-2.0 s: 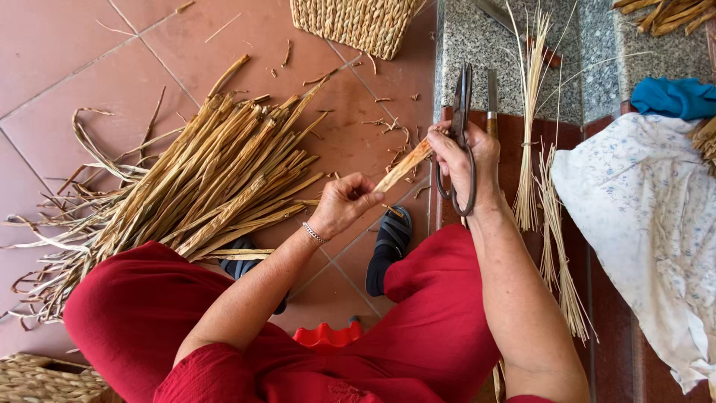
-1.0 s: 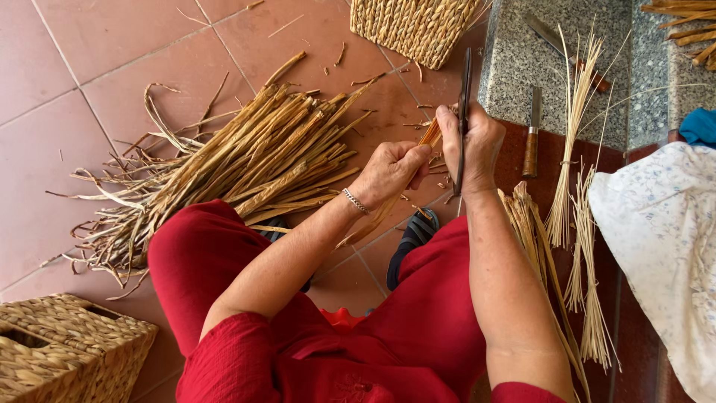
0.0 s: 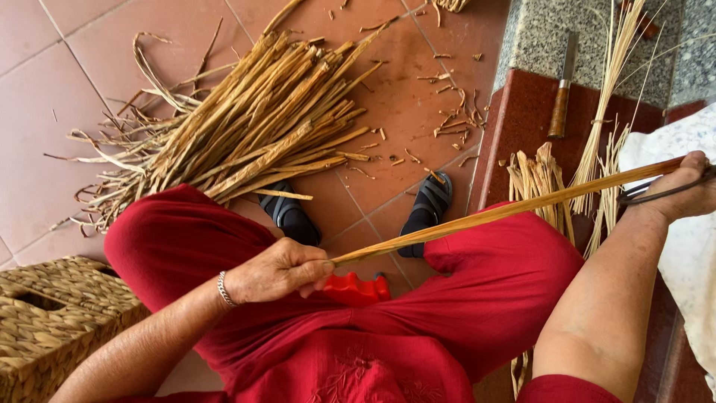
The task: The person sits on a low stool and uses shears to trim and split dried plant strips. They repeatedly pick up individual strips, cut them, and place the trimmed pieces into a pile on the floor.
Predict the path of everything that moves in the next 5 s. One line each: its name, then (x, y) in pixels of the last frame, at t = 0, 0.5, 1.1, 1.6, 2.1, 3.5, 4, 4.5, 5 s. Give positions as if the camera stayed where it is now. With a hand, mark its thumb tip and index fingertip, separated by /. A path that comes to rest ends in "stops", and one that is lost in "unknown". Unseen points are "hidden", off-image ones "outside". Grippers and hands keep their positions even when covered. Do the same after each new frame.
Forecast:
black metal shears: (688, 181) (651, 121) (455, 101) (426, 112) (427, 112) (448, 170) (401, 250) (420, 167) (444, 127)
dried plant strip: (492, 214) (454, 174) (367, 173) (366, 171) (366, 170) (360, 105) (327, 120) (313, 136) (322, 156)
left hand: (326, 262)/(316, 282) (327, 180)/(325, 148) (410, 81)/(413, 72) (400, 73)/(403, 76) (404, 73)/(405, 85) (299, 11)/(312, 12) outside (333, 35)/(346, 40) (380, 103)/(387, 102)
right hand: (710, 151)/(703, 151) (619, 107)/(614, 121) (442, 97)/(430, 82) (415, 109)/(410, 96) (422, 116)/(415, 115) (425, 166)/(414, 160) (408, 254)/(409, 244) (408, 175)/(397, 174) (445, 120)/(428, 132)

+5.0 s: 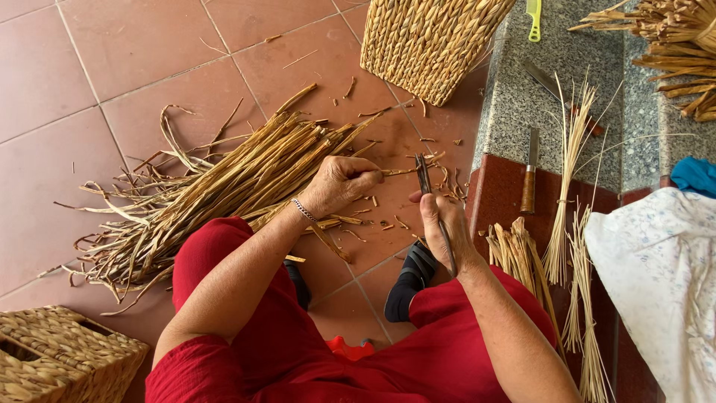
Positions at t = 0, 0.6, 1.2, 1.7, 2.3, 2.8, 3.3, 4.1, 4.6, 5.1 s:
black metal shears: (428, 199) (465, 185) (656, 236) outside outside outside (536, 201) (441, 170) (440, 160) (538, 154)
dried plant strip: (319, 218) (371, 192) (468, 201) (552, 362) (533, 398) hidden hidden hidden hidden hidden
dried plant strip: hidden hidden hidden hidden hidden hidden hidden (397, 179) (371, 207) (426, 200)
left hand: (375, 177)/(380, 176) (396, 194)/(397, 199) (355, 199)/(353, 202) (458, 215)/(478, 218) (385, 188)/(388, 186) (295, 208)/(297, 206) (301, 192)/(298, 183) (401, 184)/(401, 171) (393, 182)/(393, 198) (401, 211)/(398, 235)
right hand: (429, 194)/(415, 203) (444, 173)/(438, 178) (651, 213)/(640, 223) outside outside outside (520, 194)/(505, 197) (416, 167)/(412, 171) (416, 152)/(416, 163) (523, 141)/(519, 146)

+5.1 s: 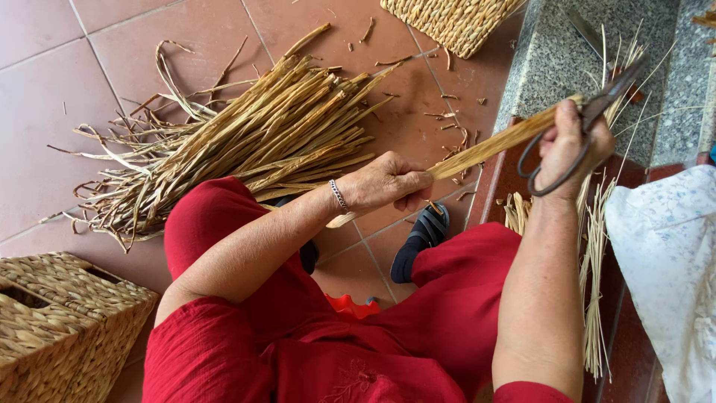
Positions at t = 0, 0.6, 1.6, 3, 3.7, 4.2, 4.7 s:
black metal shears: (584, 121) (664, 212) (589, 186) (462, 173) (479, 160) (465, 164) (505, 144)
dried plant strip: (453, 166) (477, 215) (465, 152) (431, 168) (463, 134) (425, 186) (459, 170)
left hand: (428, 177)/(421, 202) (397, 227)/(391, 244) (373, 154)/(387, 166) (417, 184)/(418, 172) (417, 214)/(445, 202) (430, 182)/(432, 188) (435, 197)/(430, 218)
right hand: (569, 105)/(563, 111) (664, 188)/(659, 197) (571, 156)/(588, 149) (432, 169)/(429, 172) (458, 148)/(449, 159) (450, 149)/(443, 157) (491, 129)/(485, 136)

